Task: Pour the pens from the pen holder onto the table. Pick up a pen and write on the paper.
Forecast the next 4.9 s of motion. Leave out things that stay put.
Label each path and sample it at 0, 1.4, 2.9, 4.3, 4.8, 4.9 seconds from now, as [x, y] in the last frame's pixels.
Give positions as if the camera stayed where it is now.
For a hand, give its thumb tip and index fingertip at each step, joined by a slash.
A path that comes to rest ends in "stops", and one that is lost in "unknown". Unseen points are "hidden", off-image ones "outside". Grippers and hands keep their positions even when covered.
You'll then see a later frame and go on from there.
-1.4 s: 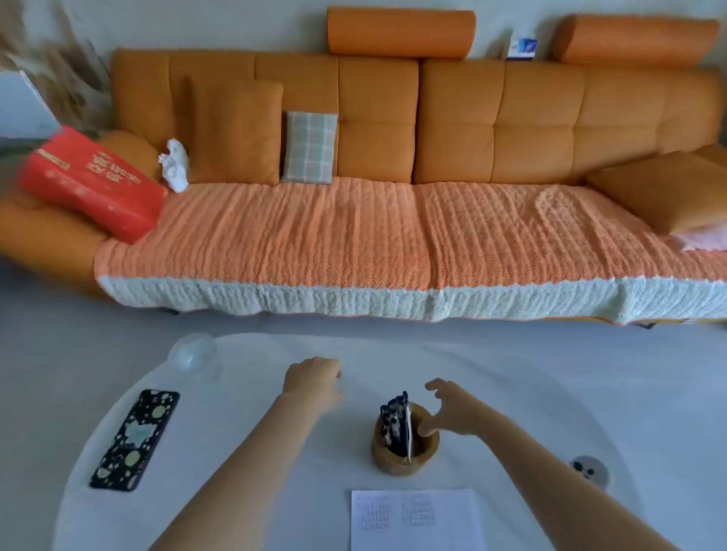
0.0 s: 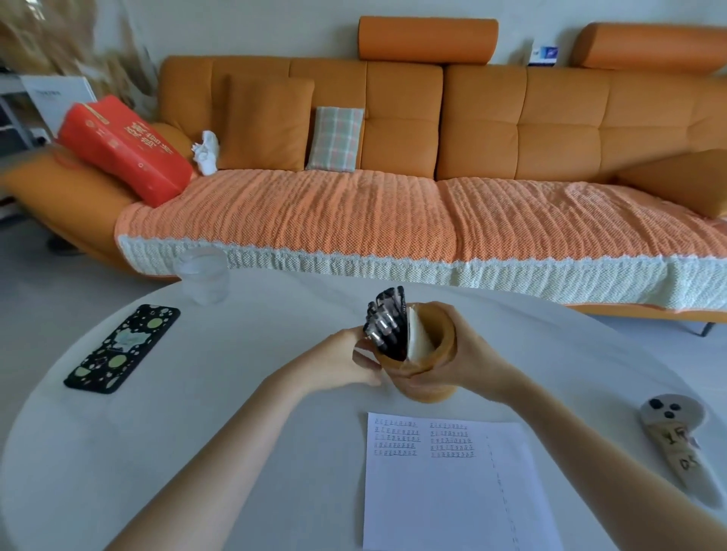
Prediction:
bamboo pen holder: [420, 354] [399, 306] [429, 351] stops
bunch of gel pens: [387, 322] [298, 393] [290, 397] stops
black gel pen: hidden hidden [349, 399] [465, 460] [436, 449] [436, 449]
left hand: [379, 378]/[386, 361] [323, 402]/[288, 396] [321, 414]/[327, 401] [381, 508]/[382, 475] [388, 512]/[383, 481] [388, 511]/[383, 480]
right hand: [408, 383]/[416, 306] [393, 342]/[377, 274] [450, 369]/[500, 321] [431, 437]/[431, 444] [401, 426]/[411, 464] [405, 426]/[415, 463]

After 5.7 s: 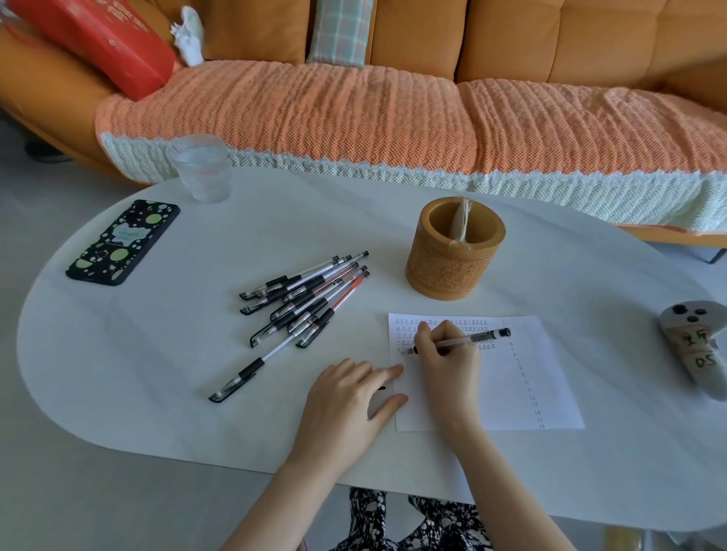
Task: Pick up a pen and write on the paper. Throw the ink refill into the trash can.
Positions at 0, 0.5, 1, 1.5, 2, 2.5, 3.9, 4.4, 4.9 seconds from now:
black gel pen: [457, 342] [456, 341] [453, 341] [467, 342] [476, 350] [462, 359] outside hidden hidden
left hand: [408, 395]/[402, 371] [408, 394]/[402, 369] [407, 395]/[401, 370] [408, 397]/[404, 372] [402, 374]/[409, 334] [411, 382]/[415, 367] outside [419, 393]/[426, 374] [258, 363]/[254, 344]
right hand: [422, 323]/[434, 355] [422, 326]/[433, 355] [418, 329]/[431, 356] [432, 324]/[440, 354] [424, 332]/[454, 369] [455, 350]/[432, 370] outside [550, 428]/[553, 406] [385, 359]/[388, 346]

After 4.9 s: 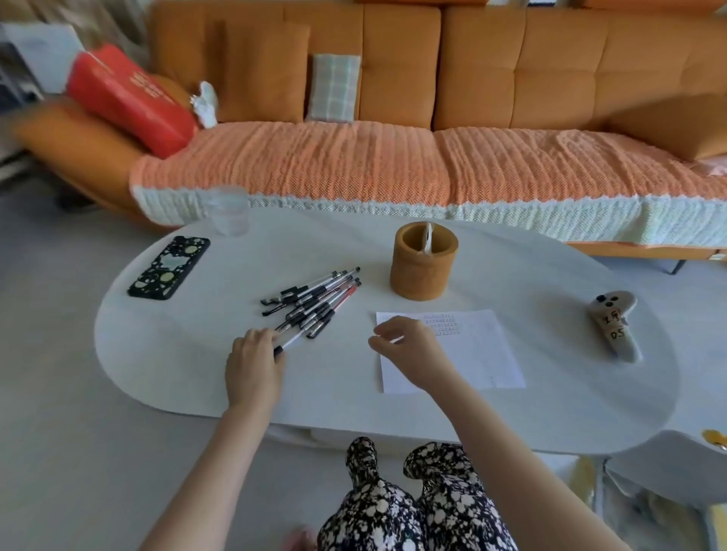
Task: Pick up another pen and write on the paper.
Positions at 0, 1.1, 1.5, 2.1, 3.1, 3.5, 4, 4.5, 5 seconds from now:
black gel pen: [282, 347] [411, 318] [412, 323] [439, 326] stops
left hand: [279, 348]/[274, 336] [397, 333]/[388, 338] [396, 335]/[399, 337] [389, 358]/[383, 335] [415, 372]/[404, 346] stops
right hand: [372, 336]/[375, 329] [393, 311]/[393, 334] [396, 316]/[397, 339] [411, 313]/[424, 326] [413, 320]/[422, 339] stops

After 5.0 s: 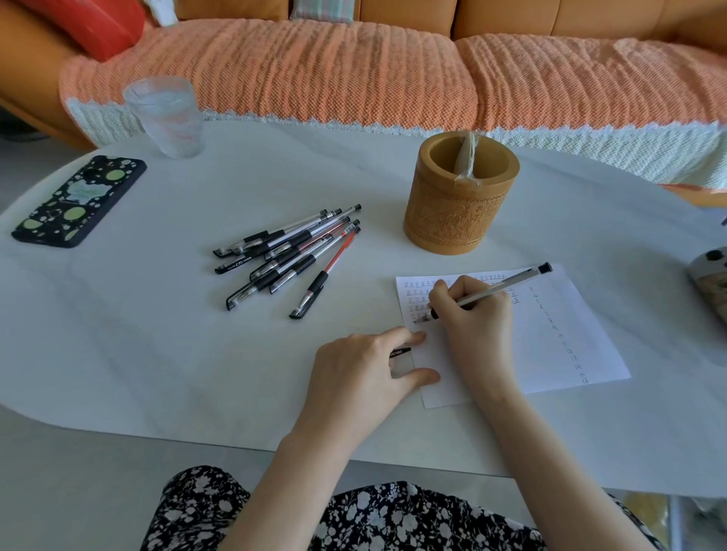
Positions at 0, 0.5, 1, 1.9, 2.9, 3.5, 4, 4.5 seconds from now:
black gel pen: [484, 293] [485, 293] [486, 293] [496, 291] [449, 293] [452, 271] [430, 251] [432, 251]
red-ink gel pen with black grip: [325, 273] [325, 273] [325, 273] [325, 273] [325, 273] [325, 273] [319, 264] [376, 271]
left hand: [446, 366]/[428, 325] [448, 366]/[430, 325] [449, 365]/[428, 325] [410, 334]/[409, 307] [415, 321]/[402, 335] [403, 294]/[384, 288] [312, 289]/[309, 264] [344, 291]/[353, 268]
right hand: [438, 285]/[454, 316] [438, 288]/[458, 315] [440, 292]/[461, 314] [442, 272]/[476, 305] [428, 292]/[415, 304] [441, 263]/[433, 289] [466, 270]/[446, 286] [429, 264]/[415, 272]

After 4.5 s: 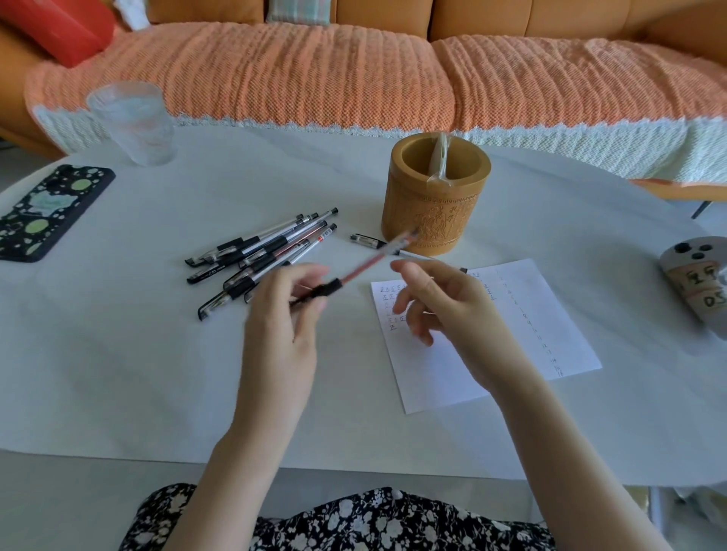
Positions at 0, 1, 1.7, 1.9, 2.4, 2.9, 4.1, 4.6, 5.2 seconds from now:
red-ink gel pen with black grip: [351, 276] [419, 294] [479, 275] [476, 287] [471, 287] [464, 290] stops
left hand: [319, 297]/[326, 273] [393, 304]/[408, 317] [399, 347]/[380, 318] [414, 355]/[392, 311] stops
right hand: [402, 267]/[390, 276] [415, 269]/[402, 299] [458, 256]/[449, 271] [428, 280]/[436, 282] [420, 282]/[438, 315] [418, 285]/[437, 316] stops

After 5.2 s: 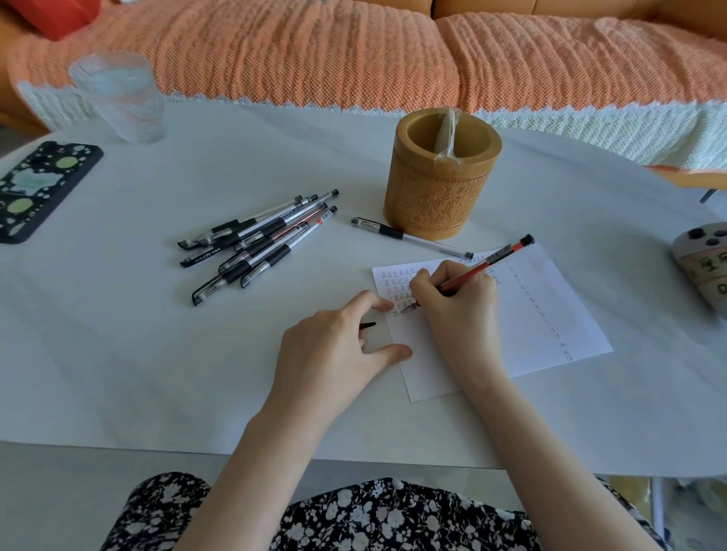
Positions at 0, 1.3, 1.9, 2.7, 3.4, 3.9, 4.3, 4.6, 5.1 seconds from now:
red-ink gel pen with black grip: [469, 274] [472, 272] [479, 273] [439, 268] [438, 277] [429, 281] [431, 257] [429, 252] [429, 250]
left hand: [418, 341]/[393, 300] [420, 341]/[394, 298] [395, 323]/[407, 290] [402, 303]/[396, 307] [401, 302]/[403, 308] [401, 299]/[391, 297] [427, 349]/[412, 301] [430, 360]/[424, 326] [281, 279]/[289, 256]
right hand: [421, 275]/[442, 303] [424, 277]/[444, 302] [435, 255]/[425, 295] [417, 276]/[408, 293] [413, 284]/[407, 296] [426, 281]/[419, 270] [434, 260]/[429, 245] [437, 259]/[430, 254] [417, 270]/[406, 268]

